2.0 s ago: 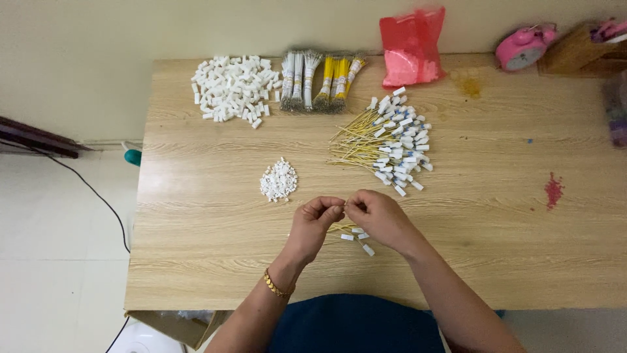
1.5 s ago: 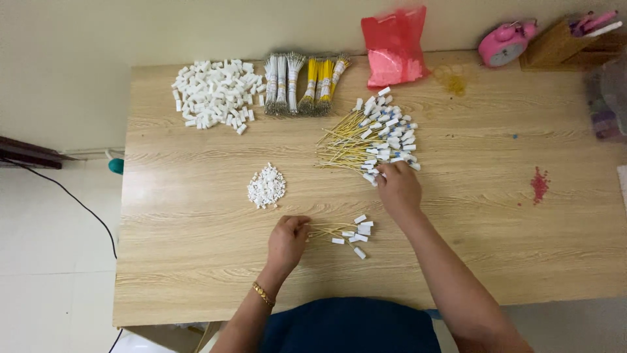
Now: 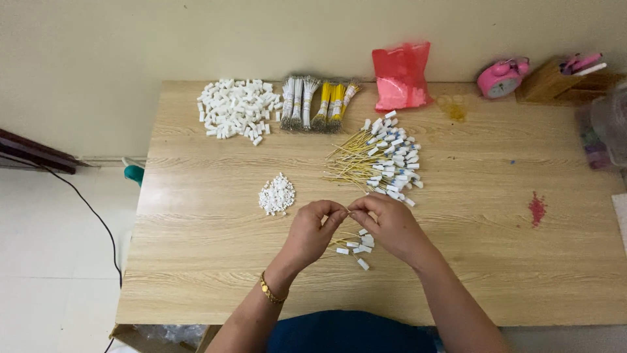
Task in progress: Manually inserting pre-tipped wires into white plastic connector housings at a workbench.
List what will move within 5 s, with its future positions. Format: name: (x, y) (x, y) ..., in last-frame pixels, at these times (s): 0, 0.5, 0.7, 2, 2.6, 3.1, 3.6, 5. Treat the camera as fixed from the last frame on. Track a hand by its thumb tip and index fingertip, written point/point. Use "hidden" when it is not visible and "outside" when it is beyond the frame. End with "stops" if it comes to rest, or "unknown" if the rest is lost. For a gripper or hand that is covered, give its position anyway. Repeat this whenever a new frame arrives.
yellow wire with white end cap: (350, 211) (348, 209) (346, 209) (345, 217) (349, 217) (350, 218) (350, 219) (343, 222)
left hand: (344, 215)/(343, 214) (338, 211)/(343, 209) (337, 211)/(341, 211) (308, 214)/(305, 217) (332, 218)/(340, 212) (335, 220)/(342, 215) (335, 220)/(343, 214) (334, 222)/(339, 219)
right hand: (352, 216)/(353, 212) (352, 210)/(352, 211) (351, 211)/(349, 210) (349, 218)/(350, 220) (354, 218)/(356, 222) (354, 219)/(357, 223) (356, 219)/(359, 223) (344, 223)/(346, 225)

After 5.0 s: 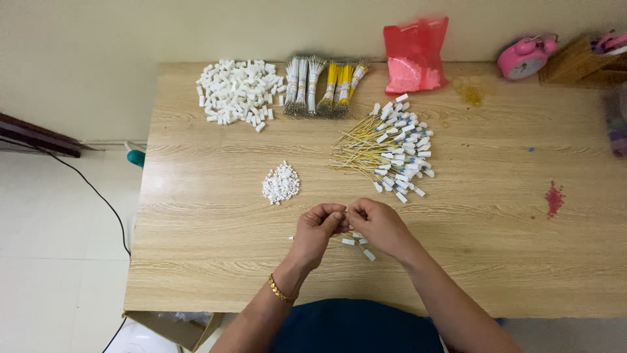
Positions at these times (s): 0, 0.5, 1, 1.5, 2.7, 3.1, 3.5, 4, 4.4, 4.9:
yellow wire with white end cap: hidden hidden hidden (368, 183) (342, 195) (361, 195) (345, 208) (346, 204) (343, 207) (351, 209)
left hand: (338, 213)/(343, 210) (334, 217)/(339, 216) (320, 221)/(322, 219) (347, 200)/(344, 184) (337, 196)/(340, 199) (335, 206)/(338, 208) (335, 208)/(335, 209) (334, 207)/(340, 207) (336, 207)/(339, 208) (297, 193)/(294, 189)
right hand: (349, 215)/(351, 217) (341, 218)/(344, 221) (376, 189)/(382, 184) (379, 192)/(384, 183) (360, 191)/(352, 187) (386, 186)/(382, 183) (348, 213)/(350, 201) (349, 207)/(349, 208) (348, 207)/(349, 210) (354, 207)/(356, 211)

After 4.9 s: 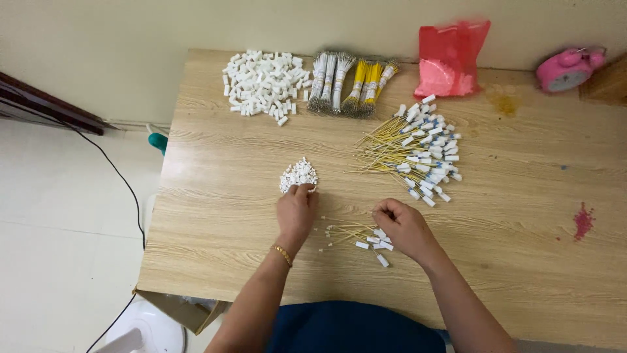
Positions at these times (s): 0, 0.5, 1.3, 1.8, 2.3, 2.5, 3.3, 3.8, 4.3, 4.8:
left hand: (314, 193)/(312, 188) (321, 191)/(315, 190) (357, 212)/(363, 206) (358, 212)/(365, 207) (358, 213)/(365, 208) (358, 212)/(366, 207) (360, 214)/(367, 209) (361, 211)/(367, 208) (356, 212)/(360, 210) (355, 213)/(361, 211)

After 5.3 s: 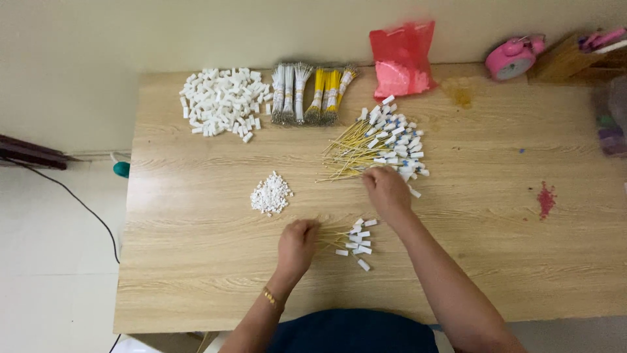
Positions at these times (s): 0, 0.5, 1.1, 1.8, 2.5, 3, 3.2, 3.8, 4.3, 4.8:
yellow wire with white end cap: hidden hidden (351, 173) (364, 209) (343, 208) stops
left hand: (315, 228)/(317, 224) (313, 215)/(313, 204) (316, 232)/(315, 221) (354, 211)/(354, 210) (337, 213)/(343, 210) (333, 213)/(339, 208) (333, 213)/(337, 209) (295, 200)/(290, 197) (297, 197)/(295, 195) (326, 215)/(328, 207)
right hand: (364, 178)/(366, 177) (372, 171)/(374, 168) (373, 174)/(372, 170) (376, 219)/(381, 211) (346, 211)/(348, 207) (348, 212)/(348, 211) (347, 214)/(349, 214) stops

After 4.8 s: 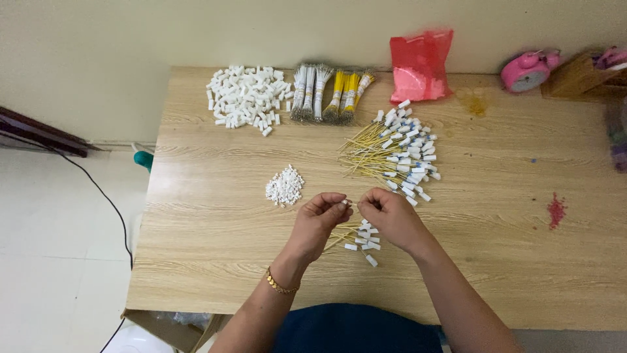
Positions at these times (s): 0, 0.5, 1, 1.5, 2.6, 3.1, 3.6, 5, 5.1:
yellow wire with white end cap: hidden hidden hidden hidden hidden (380, 187) (379, 187) (359, 198) (358, 199)
left hand: (340, 206)/(342, 199) (341, 208)/(345, 202) (346, 209)/(350, 206) (340, 214)/(344, 212) (326, 210)/(325, 201) (371, 191)/(373, 187) (352, 203)/(346, 187) (350, 204)/(353, 203) (350, 204)/(353, 202)
right hand: (361, 205)/(363, 210) (361, 206)/(364, 213) (359, 208)/(361, 213) (348, 211)/(353, 218) (389, 144)/(388, 139) (390, 193)/(389, 175) (404, 193)/(409, 173) (363, 203)/(362, 202) (362, 202)/(362, 203)

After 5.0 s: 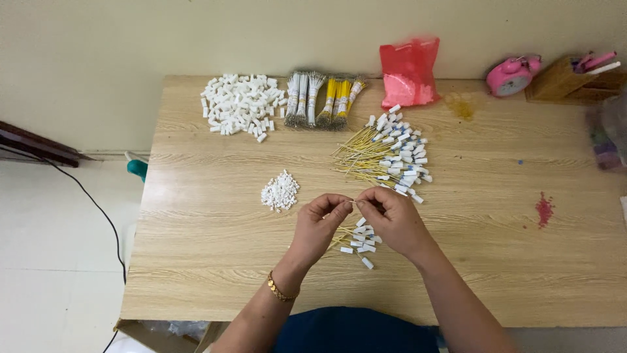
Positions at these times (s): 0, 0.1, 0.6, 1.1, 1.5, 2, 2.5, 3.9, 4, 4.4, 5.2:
yellow wire with white end cap: (356, 200) (355, 201) (353, 214) (360, 214) (361, 213) (359, 203) (358, 204) (354, 207) (354, 207) (356, 207) (339, 211)
left hand: (347, 206)/(350, 205) (347, 206)/(350, 204) (343, 217)/(344, 213) (298, 186)/(297, 185) (298, 188)/(295, 186) (339, 200)/(343, 194) (341, 204)/(347, 196) (342, 209)/(348, 204) (343, 210)/(348, 204) (344, 211)/(348, 205) (333, 215)/(335, 213)
right hand: (359, 204)/(359, 204) (359, 204)/(359, 205) (356, 216)/(358, 219) (364, 217)/(365, 222) (363, 215)/(366, 220) (361, 207)/(363, 211) (362, 207)/(363, 212) (358, 209)/(362, 210) (358, 209)/(362, 212) (360, 209)/(363, 211) (345, 212)/(348, 216)

